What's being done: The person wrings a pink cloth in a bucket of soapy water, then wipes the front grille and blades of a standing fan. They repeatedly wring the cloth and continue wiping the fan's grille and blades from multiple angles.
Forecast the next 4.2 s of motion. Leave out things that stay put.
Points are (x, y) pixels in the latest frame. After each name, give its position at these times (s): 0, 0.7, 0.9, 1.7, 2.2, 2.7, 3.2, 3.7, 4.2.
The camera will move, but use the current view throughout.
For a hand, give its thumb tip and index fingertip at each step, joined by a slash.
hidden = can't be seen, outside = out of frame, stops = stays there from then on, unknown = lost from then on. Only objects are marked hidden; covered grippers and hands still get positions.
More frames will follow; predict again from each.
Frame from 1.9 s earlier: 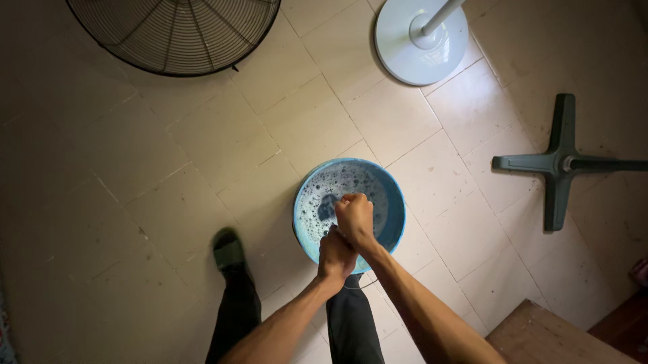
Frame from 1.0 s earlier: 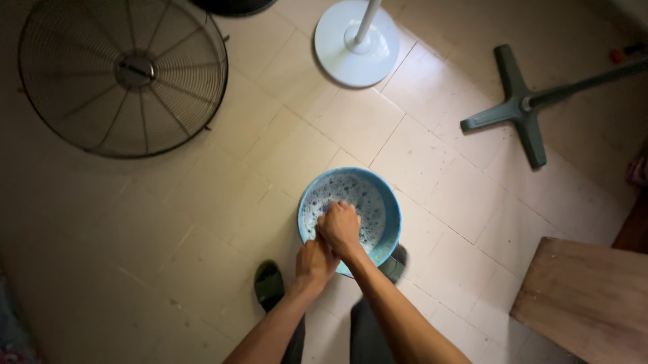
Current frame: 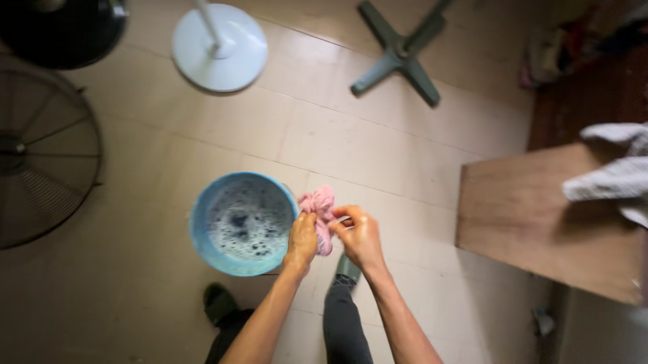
pink cloth: (320, 214) (401, 194) (403, 184) (398, 211) (413, 187) (425, 207) (427, 212) (394, 216) (279, 230)
off-white towel: (614, 170) (614, 170) (614, 170) (614, 170) (614, 170) (614, 170) (602, 188) (408, 170) (289, 174)
left hand: (314, 216)/(320, 221) (386, 201)/(395, 217) (403, 188)/(415, 195) (413, 190)/(417, 173) (407, 172)/(399, 162) (421, 193)/(427, 198) (421, 195)/(433, 201) (389, 166)/(404, 177) (230, 169)/(261, 161)
right hand: (332, 224)/(335, 214) (416, 207)/(413, 198) (412, 213)/(406, 191) (412, 197)/(400, 192) (436, 184)/(422, 185) (487, 190)/(484, 186) (595, 193)/(622, 195) (424, 176)/(415, 178) (349, 161)/(351, 138)

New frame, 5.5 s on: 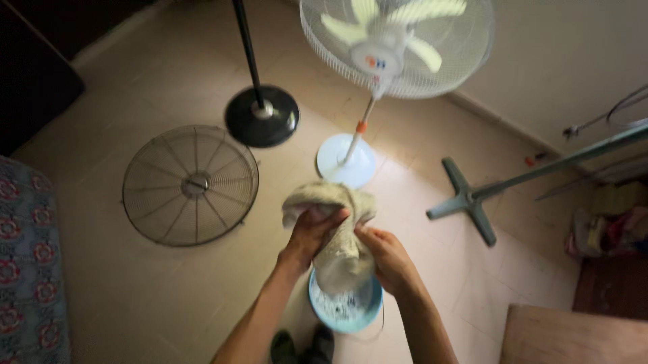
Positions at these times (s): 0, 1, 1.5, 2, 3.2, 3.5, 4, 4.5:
pink cloth: (318, 214) (270, 181) (264, 151) (263, 142) (203, 170) (211, 190) (225, 199) (227, 199)
off-white towel: (336, 227) (350, 114) (427, 7) (405, 24) hidden hidden hidden hidden
round black wire fan grille: (192, 186) (192, 186) (192, 186) (192, 186) (192, 186) (192, 186) (192, 186) (229, 174)
left hand: (339, 212)/(340, 202) (258, 156)/(275, 153) (258, 123)/(271, 131) (236, 112)/(268, 118) (179, 165)/(195, 169) (194, 178)/(207, 187) (223, 192)/(221, 194) (225, 192)/(225, 192)
right hand: (360, 232)/(350, 238) (398, 84)/(405, 73) outside (356, 33)/(343, 33) (198, 142)/(200, 161) (238, 177)/(235, 183) (255, 213)/(249, 204) (272, 229)/(268, 225)

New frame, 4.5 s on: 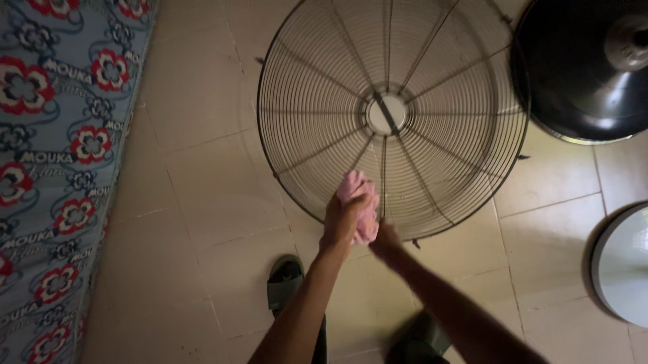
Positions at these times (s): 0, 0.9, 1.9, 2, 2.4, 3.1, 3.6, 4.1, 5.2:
pink cloth: (360, 205) outside hidden hidden hidden hidden hidden hidden outside
round black wire fan grille: (388, 113) (351, 88) hidden hidden hidden hidden hidden hidden outside
left hand: (367, 195)/(365, 180) outside/(295, 225) unknown
right hand: (368, 237)/(367, 221) (365, 188)/(375, 169) unknown

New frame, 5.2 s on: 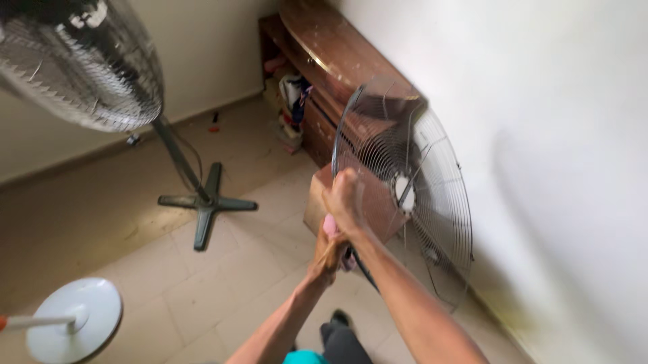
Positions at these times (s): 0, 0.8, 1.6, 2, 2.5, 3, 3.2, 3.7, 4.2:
pink cloth: (332, 227) (349, 225) (303, 244) (294, 246) (287, 241) (273, 239) (291, 238) (337, 248) (294, 297)
round black wire fan grille: (403, 192) (401, 177) (376, 200) (371, 200) (369, 194) (372, 189) (377, 187) (434, 189) (434, 189)
left hand: (351, 235)/(342, 215) (361, 223)/(350, 210) (314, 248)/(311, 241) (307, 246)/(304, 242) (297, 238)/(290, 238) (260, 224)/(273, 229) (264, 229)/(279, 223) (312, 236)/(324, 230) (269, 299)/(270, 301)
right hand: (334, 186)/(338, 187) (332, 192)/(337, 188) (293, 223)/(300, 219) (295, 232)/(298, 226) (313, 260)/(314, 253) (318, 255)/(319, 251) (322, 239)/(325, 238) (334, 227)/(331, 230) (284, 253)/(275, 261)

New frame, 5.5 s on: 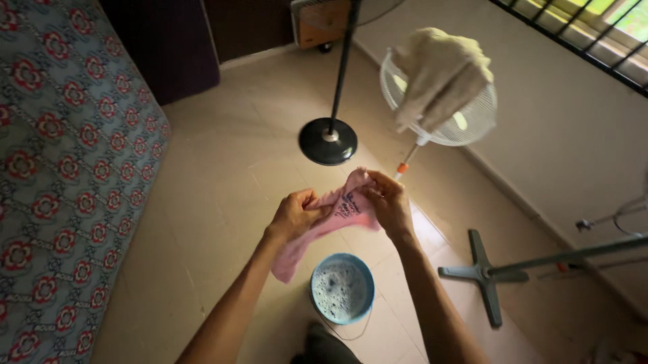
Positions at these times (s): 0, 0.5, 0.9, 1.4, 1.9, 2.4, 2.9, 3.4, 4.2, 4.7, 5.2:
pink cloth: (332, 214) (303, 156) (304, 108) (296, 88) (315, 70) (327, 53) (328, 37) (319, 49) (344, 28) (357, 2) (355, 1)
left hand: (329, 210)/(308, 213) (311, 152)/(308, 145) (300, 84)/(307, 86) (290, 38)/(302, 52) (296, 44)/(309, 62) (312, 30)/(321, 40) (314, 16)/(313, 8) (315, 9)/(317, 4) (308, 15)/(298, 15) (316, 2)/outside outside/(318, 5)
right hand: (362, 188)/(361, 175) (301, 129)/(304, 130) (321, 91)/(323, 85) (318, 91)/(312, 96) (334, 57)/(336, 45) (372, 22)/(346, 22) (362, 20)/(367, 7) (354, 62)/(355, 54) (338, 18)/(348, 18) outside outside

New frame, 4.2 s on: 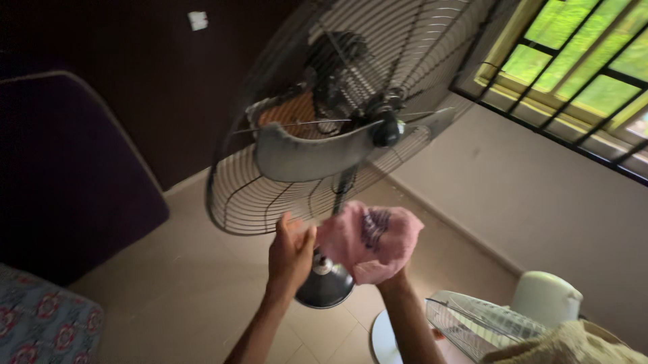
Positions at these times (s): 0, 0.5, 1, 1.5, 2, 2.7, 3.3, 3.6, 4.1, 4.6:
pink cloth: (373, 241) (389, 204) (383, 201) (380, 191) (397, 132) (389, 137) (376, 127) (380, 130) (386, 128) (372, 144)
grey fan blades: (349, 149) (349, 149) (349, 149) (350, 145) (343, 138) (345, 128) (330, 131) (329, 136) (337, 131) (338, 127)
left hand: (313, 227)/(294, 214) (322, 201)/(308, 186) (328, 188)/(320, 191) (327, 169)/(326, 187) (332, 161)/(335, 178) (339, 159)/(326, 187) (332, 159)/(333, 176) (328, 160)/(332, 174) (327, 156)/(326, 176) (327, 160)/(324, 182)
right hand: (361, 229)/(372, 219) (380, 191)/(396, 180) (376, 184)/(396, 168) (374, 192)/(393, 177) (361, 141)/(398, 109) (366, 147)/(376, 116) (343, 134)/(358, 105) (354, 141)/(371, 108) (357, 150)/(389, 120) (337, 170)/(346, 154)

